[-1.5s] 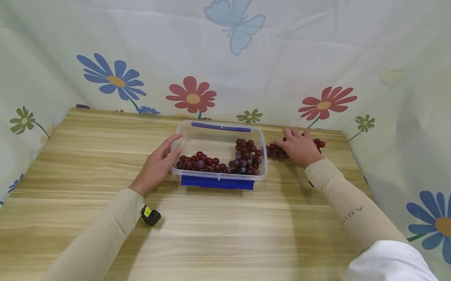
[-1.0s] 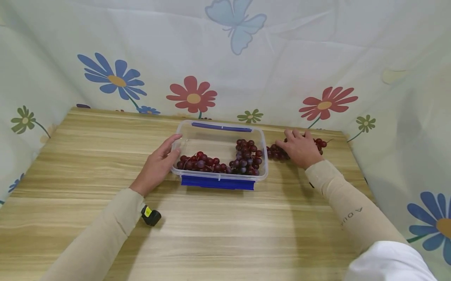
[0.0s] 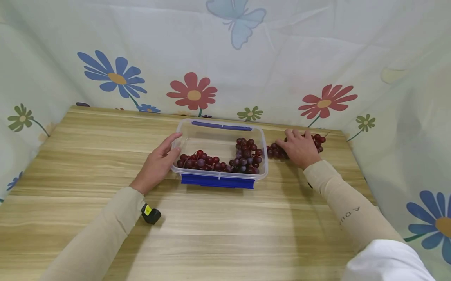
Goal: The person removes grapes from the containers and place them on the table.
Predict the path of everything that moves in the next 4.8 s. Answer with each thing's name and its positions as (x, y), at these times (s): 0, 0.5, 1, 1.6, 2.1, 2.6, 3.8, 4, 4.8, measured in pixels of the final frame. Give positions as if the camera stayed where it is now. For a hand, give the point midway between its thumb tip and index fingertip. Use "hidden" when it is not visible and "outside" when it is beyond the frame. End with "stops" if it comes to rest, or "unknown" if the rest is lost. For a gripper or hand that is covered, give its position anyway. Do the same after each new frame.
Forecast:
bunch of red grapes: (295, 147) (295, 150) (294, 152) (294, 156) (300, 157) stops
right hand: (278, 144) (277, 147) (282, 146) (283, 151) (283, 150) (282, 148) (262, 138) (261, 137) (253, 137)

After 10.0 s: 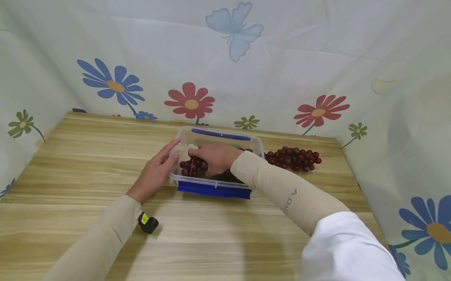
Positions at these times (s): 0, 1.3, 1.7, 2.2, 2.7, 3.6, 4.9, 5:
bunch of red grapes: (200, 165) (206, 156) (209, 157) (218, 155) (230, 154) (247, 151) (279, 153) (280, 154)
right hand: (196, 167) (203, 152) (206, 152) (214, 149) (227, 145) (244, 146) (279, 147) (280, 147)

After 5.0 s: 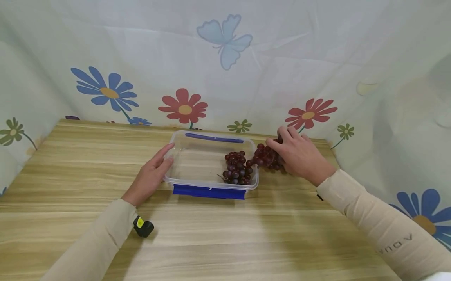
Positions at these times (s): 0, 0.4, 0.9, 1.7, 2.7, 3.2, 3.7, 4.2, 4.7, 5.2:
bunch of red grapes: (272, 155) (278, 158) (277, 164) (275, 167) (273, 172) (274, 173) (275, 174) (276, 176) stops
right hand: (271, 149) (277, 153) (273, 161) (269, 166) (266, 170) (267, 172) (269, 175) (269, 176) (270, 175) (280, 171)

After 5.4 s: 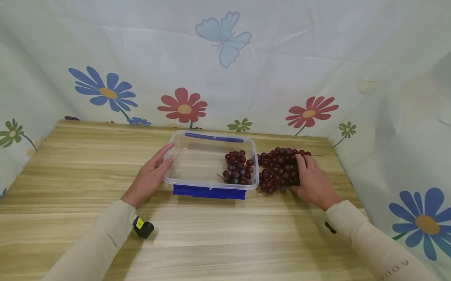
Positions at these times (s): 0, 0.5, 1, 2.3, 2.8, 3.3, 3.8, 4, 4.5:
right hand: (287, 171) (296, 175) (269, 180) (256, 160) (241, 158) (226, 156) (226, 171) (217, 166) (218, 164)

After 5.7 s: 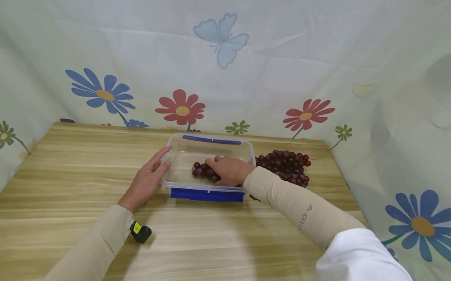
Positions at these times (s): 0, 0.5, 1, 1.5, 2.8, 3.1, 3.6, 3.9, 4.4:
bunch of dark purple grapes: (216, 173) (214, 176) (216, 175) (216, 176) (227, 164) (230, 162) (239, 155) (244, 154) (258, 159)
right hand: (206, 174) (207, 176) (208, 172) (207, 173) (221, 162) (226, 161) (235, 154) (240, 154) (253, 159)

